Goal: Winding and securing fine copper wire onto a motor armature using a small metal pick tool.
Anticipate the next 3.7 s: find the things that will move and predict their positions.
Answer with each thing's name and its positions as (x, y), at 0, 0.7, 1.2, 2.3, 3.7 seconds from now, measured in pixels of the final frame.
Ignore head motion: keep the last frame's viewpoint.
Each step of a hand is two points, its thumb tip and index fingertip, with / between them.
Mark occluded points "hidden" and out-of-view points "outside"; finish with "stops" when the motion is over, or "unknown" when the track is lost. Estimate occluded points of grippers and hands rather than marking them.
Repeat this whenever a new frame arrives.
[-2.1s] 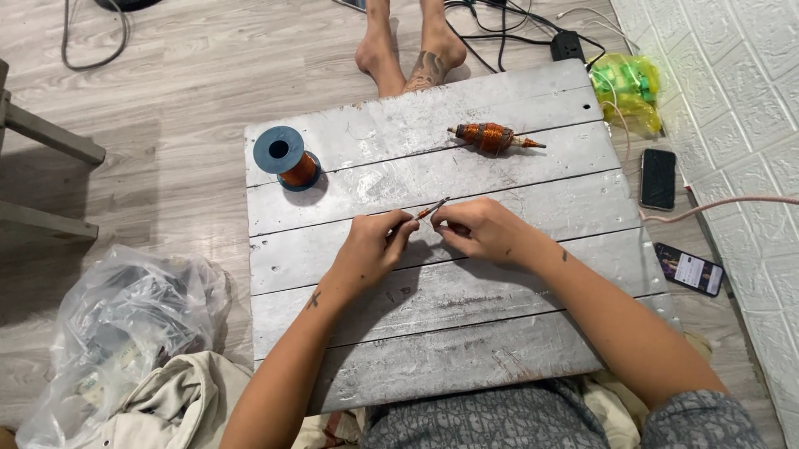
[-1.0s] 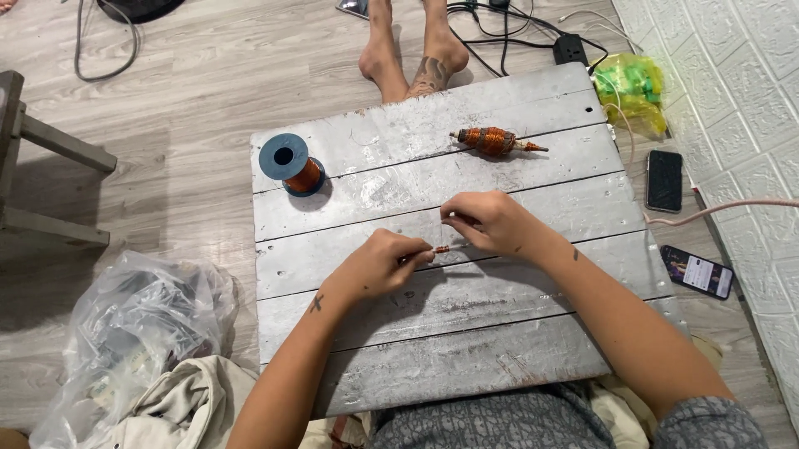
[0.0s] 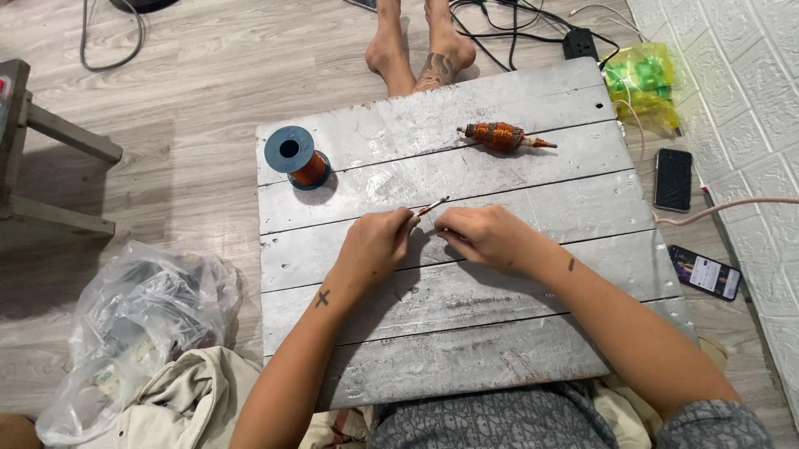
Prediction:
thin metal pick with copper winding: (422, 213) (422, 216) (428, 217) (424, 214) (448, 264)
left hand: (411, 222)/(411, 224) (411, 230)/(411, 231) (421, 222)/(427, 224) (419, 218)/(424, 227) (442, 264)/(435, 275)

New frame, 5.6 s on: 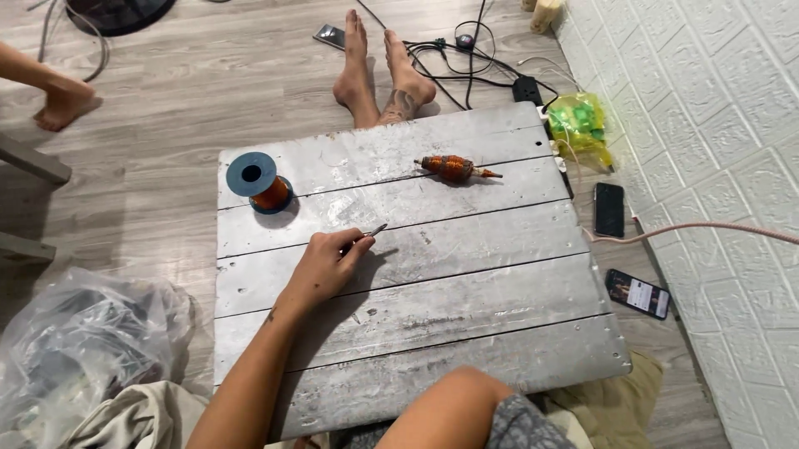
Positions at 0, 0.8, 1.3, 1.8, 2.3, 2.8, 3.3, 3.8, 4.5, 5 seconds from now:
thin metal pick with copper winding: (368, 234) (377, 236) (377, 236) (377, 236) (377, 240) (369, 233) (368, 236) (365, 233) (372, 233) (384, 240)
left hand: (369, 238)/(367, 254) (375, 240)/(371, 257) (377, 240)/(374, 255) (376, 239)/(374, 252) (375, 242)/(373, 255) (369, 240)/(366, 246) (368, 240)/(361, 258) (363, 235)/(356, 248) (372, 235)/(368, 252) (380, 245)/(376, 276)

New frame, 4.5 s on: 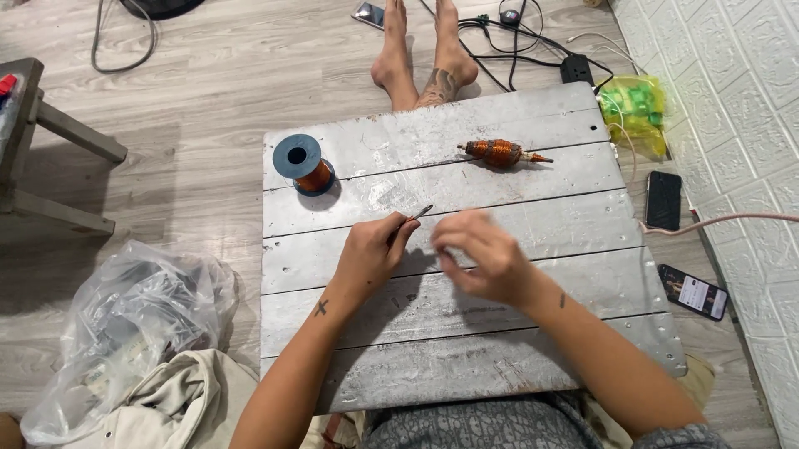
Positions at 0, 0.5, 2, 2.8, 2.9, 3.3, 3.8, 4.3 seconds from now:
thin metal pick with copper winding: (415, 217) (426, 225) (417, 224) (428, 208) (422, 203) (441, 237) (419, 208) (432, 242)
left hand: (414, 219)/(409, 236) (422, 229)/(416, 260) (391, 360)/(391, 361) (416, 215)/(420, 210) (413, 211)/(416, 207) (425, 234)/(431, 238) (411, 214)/(410, 214) (425, 248)/(417, 249)
right hand: (438, 250)/(433, 244) (423, 233)/(413, 224) (430, 220)/(427, 217) (435, 213)/(434, 212) (437, 212)/(433, 214) (450, 211)/(447, 214) (440, 234)/(444, 234) (444, 231)/(445, 233)

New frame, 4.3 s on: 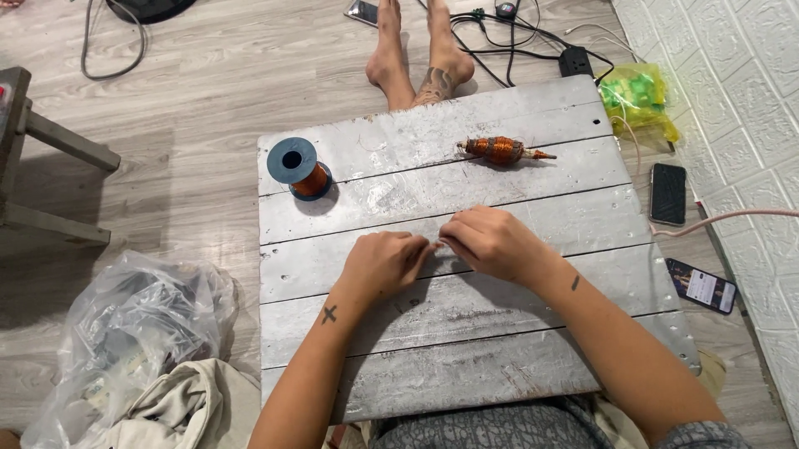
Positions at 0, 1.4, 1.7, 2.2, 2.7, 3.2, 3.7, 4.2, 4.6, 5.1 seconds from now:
thin metal pick with copper winding: (433, 246) (443, 281) (418, 228) (442, 273) (419, 218) (428, 252) (426, 231) (422, 230) (442, 273) (413, 221)
left hand: (426, 252)/(418, 253) (434, 282)/(418, 293) (416, 231)/(408, 249) (434, 263)/(416, 288) (415, 226)/(413, 247) (424, 258)/(415, 274) (421, 237)/(416, 260) (417, 237)/(414, 252) (435, 268)/(421, 288) (410, 228)/(405, 242)
right hand: (445, 234)/(446, 236) (442, 251)/(448, 254) (441, 247)/(444, 247) (442, 235)/(441, 238) (438, 244)/(436, 244) (436, 250)/(437, 249) (439, 238)/(438, 241) (437, 250)/(439, 245) stops

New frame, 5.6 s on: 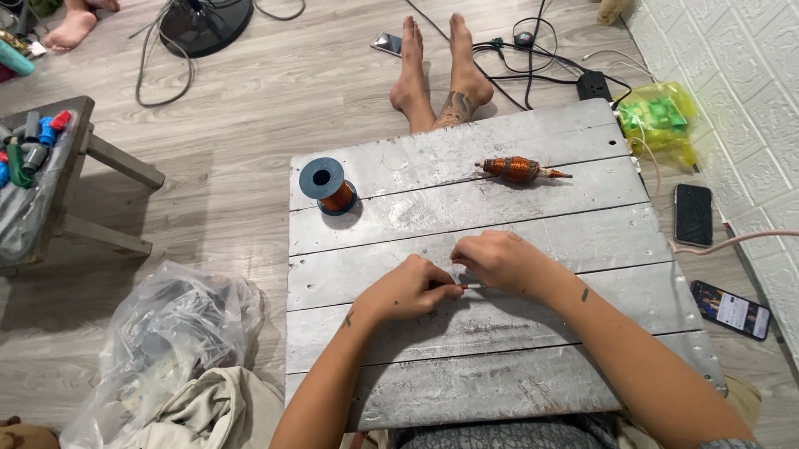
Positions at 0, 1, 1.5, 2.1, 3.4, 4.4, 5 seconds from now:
thin metal pick with copper winding: (463, 287) (459, 284) (433, 233) (434, 234) (440, 241) (455, 271) (441, 251)
left hand: (453, 287)/(451, 297) (454, 284)/(453, 297) (429, 243)/(433, 252) (429, 247)/(428, 247) (434, 247)/(428, 248) (450, 270)/(433, 284) (437, 252)/(424, 264)
right hand: (457, 256)/(462, 258) (462, 254)/(464, 255) (455, 261)/(458, 262) (459, 254)/(464, 254) (452, 257)/(464, 260) (461, 240)/(461, 243) (458, 253)/(454, 255)

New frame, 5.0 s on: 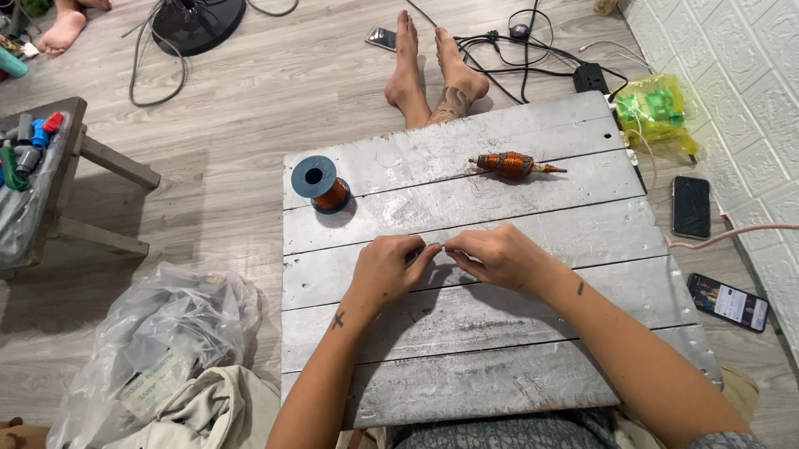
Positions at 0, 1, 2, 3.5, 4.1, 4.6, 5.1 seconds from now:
thin metal pick with copper winding: (438, 247) (438, 254) (441, 250) (447, 280) (450, 285) (445, 268) (434, 241)
left hand: (435, 248)/(422, 260) (434, 254)/(424, 275) (437, 250)/(422, 274) (438, 273)/(418, 291) (442, 277)/(420, 297) (439, 265)/(420, 290) (428, 242)/(412, 272)

